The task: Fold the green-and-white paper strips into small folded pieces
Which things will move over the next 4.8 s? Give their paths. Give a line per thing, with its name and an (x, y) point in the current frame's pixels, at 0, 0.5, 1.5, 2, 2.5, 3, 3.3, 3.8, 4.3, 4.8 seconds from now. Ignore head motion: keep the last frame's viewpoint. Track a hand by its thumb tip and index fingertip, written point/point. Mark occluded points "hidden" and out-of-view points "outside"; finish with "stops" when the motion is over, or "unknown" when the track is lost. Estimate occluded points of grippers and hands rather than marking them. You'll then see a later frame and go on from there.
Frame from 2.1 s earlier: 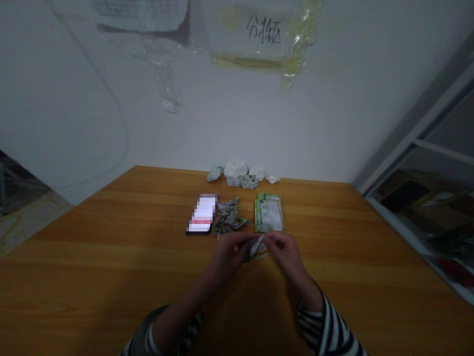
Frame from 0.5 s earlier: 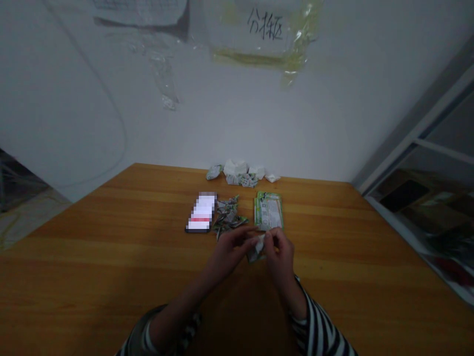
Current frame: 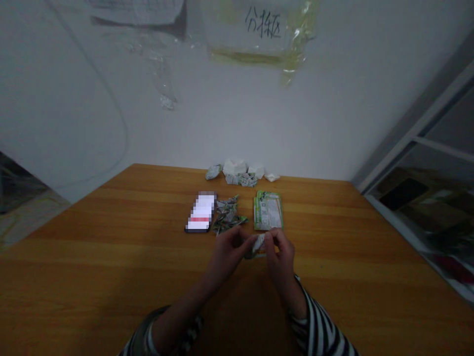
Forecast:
green-and-white folded paper: (257, 246) (258, 248) (251, 240) (251, 235) (248, 233) (255, 234) (256, 231) (257, 231) (263, 233) (256, 231)
left hand: (258, 238)/(250, 247) (257, 237)/(248, 246) (246, 235)/(248, 239) (245, 229)/(246, 231) (248, 227)/(253, 224) (254, 236)/(260, 225) (251, 230)/(260, 223) (253, 233)/(260, 225) (252, 233)/(260, 224) (249, 227)/(252, 216)
right hand: (268, 235)/(266, 245) (268, 236)/(266, 247) (246, 243)/(250, 244) (249, 241)/(248, 234) (254, 242)/(247, 239) (260, 234)/(260, 242) (261, 235)/(260, 240) (261, 232)/(262, 238) (254, 231)/(257, 240) (256, 234)/(249, 244)

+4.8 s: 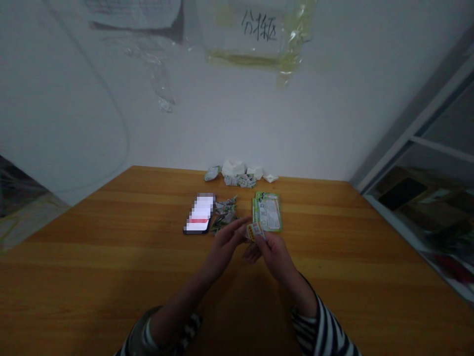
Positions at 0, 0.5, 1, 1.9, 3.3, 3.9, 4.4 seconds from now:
green-and-white folded paper: (255, 232) (251, 245) (252, 244) (251, 251) (252, 237) (256, 238) (257, 235)
left hand: (247, 228)/(250, 217) (252, 242)/(253, 247) (248, 239)/(254, 235) (256, 248)/(257, 251) (253, 239)/(254, 251) (246, 236)/(252, 233) (252, 243)/(254, 235)
right hand: (255, 235)/(247, 245) (254, 246)/(253, 245) (261, 238)/(259, 236) (257, 243)/(249, 242) (255, 247)/(252, 233) (255, 240)/(255, 235) (267, 242)/(259, 236)

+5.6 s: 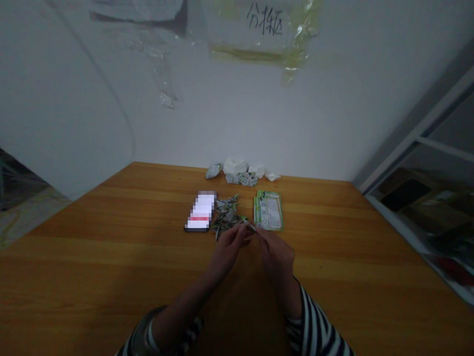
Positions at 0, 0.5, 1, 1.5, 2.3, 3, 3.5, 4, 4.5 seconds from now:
green-and-white folded paper: (249, 227) (250, 232) (250, 232) (248, 235) (253, 238) (253, 235) (254, 235) (255, 235) (252, 232)
left hand: (249, 228)/(253, 226) (251, 235)/(256, 224) (250, 236)/(256, 223) (250, 239)/(255, 236) (251, 244)/(252, 224) (250, 240)/(252, 222) (250, 246)/(252, 221) (249, 239)/(252, 226) (251, 248)/(253, 226)
right hand: (258, 239)/(254, 230) (253, 239)/(251, 228) (252, 240)/(253, 229) (250, 243)/(248, 231) (255, 253)/(253, 226) (258, 247)/(256, 225) (255, 249)/(254, 225) (257, 242)/(253, 232) (260, 245)/(258, 238)

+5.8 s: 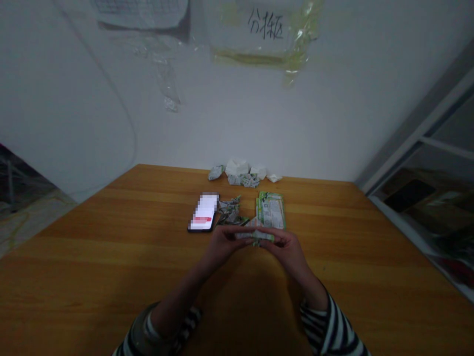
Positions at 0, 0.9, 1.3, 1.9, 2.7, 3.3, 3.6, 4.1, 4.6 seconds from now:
left hand: (254, 241)/(255, 230) (258, 236)/(266, 240) (254, 233)/(266, 233) (257, 236)/(267, 237) (249, 245)/(252, 227) (246, 242)/(255, 222) (251, 241)/(258, 223) (250, 247)/(252, 220) (248, 229)/(253, 222)
right hand: (260, 242)/(257, 229) (259, 238)/(262, 239) (263, 234)/(260, 227) (262, 236)/(258, 230) (255, 243)/(252, 228) (261, 243)/(252, 230) (264, 239)/(255, 240) (249, 245)/(256, 232) (262, 237)/(263, 238)

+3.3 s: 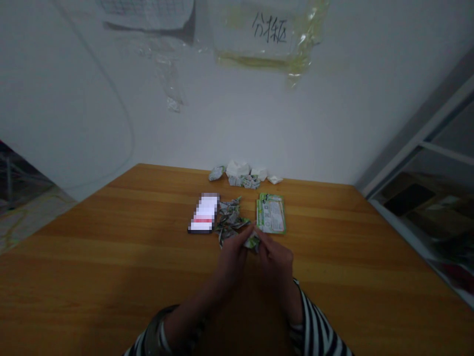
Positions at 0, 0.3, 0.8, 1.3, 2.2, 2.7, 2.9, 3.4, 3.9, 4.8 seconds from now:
green-and-white folded paper: (253, 240) (254, 241) (257, 241) (260, 236) (258, 257) (256, 242) (260, 240) (255, 250) (259, 244) (258, 240)
left hand: (247, 243)/(256, 224) (252, 243)/(259, 225) (251, 248)/(253, 222) (250, 231)/(254, 224) (258, 244)/(258, 239) (257, 242)/(252, 243) (258, 241)/(255, 242) (257, 240)/(256, 247) (257, 239)/(255, 242) (254, 240)/(259, 234)
right hand: (262, 245)/(253, 232) (265, 241)/(256, 242) (250, 247)/(257, 234) (264, 239)/(265, 240) (256, 248)/(258, 247) (258, 240)/(258, 234) (263, 236)/(265, 233) (254, 245)/(256, 238) (261, 238)/(261, 233) (260, 242)/(256, 234)

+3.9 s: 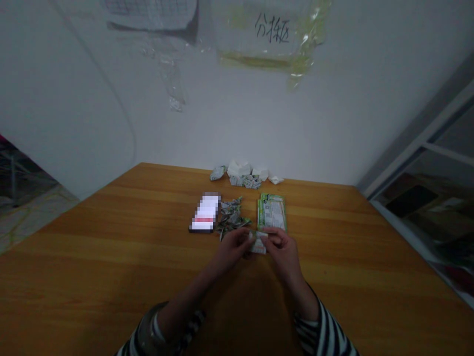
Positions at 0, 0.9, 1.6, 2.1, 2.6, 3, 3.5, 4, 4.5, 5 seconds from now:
left hand: (257, 239)/(255, 242) (254, 239)/(259, 233) (254, 238)/(256, 240) (256, 244)/(256, 238) (255, 241)/(255, 237) (253, 233)/(252, 227) (254, 235)/(253, 236) (250, 235)/(250, 230) (254, 244)/(253, 229) (249, 239)/(253, 239)
right hand: (261, 238)/(261, 233) (260, 241)/(256, 233) (265, 238)/(260, 234) (267, 240)/(264, 240) (264, 241)/(260, 243) (262, 236)/(262, 228) (261, 238)/(260, 229) (257, 244)/(255, 229) (258, 243)/(257, 231) (260, 241)/(257, 239)

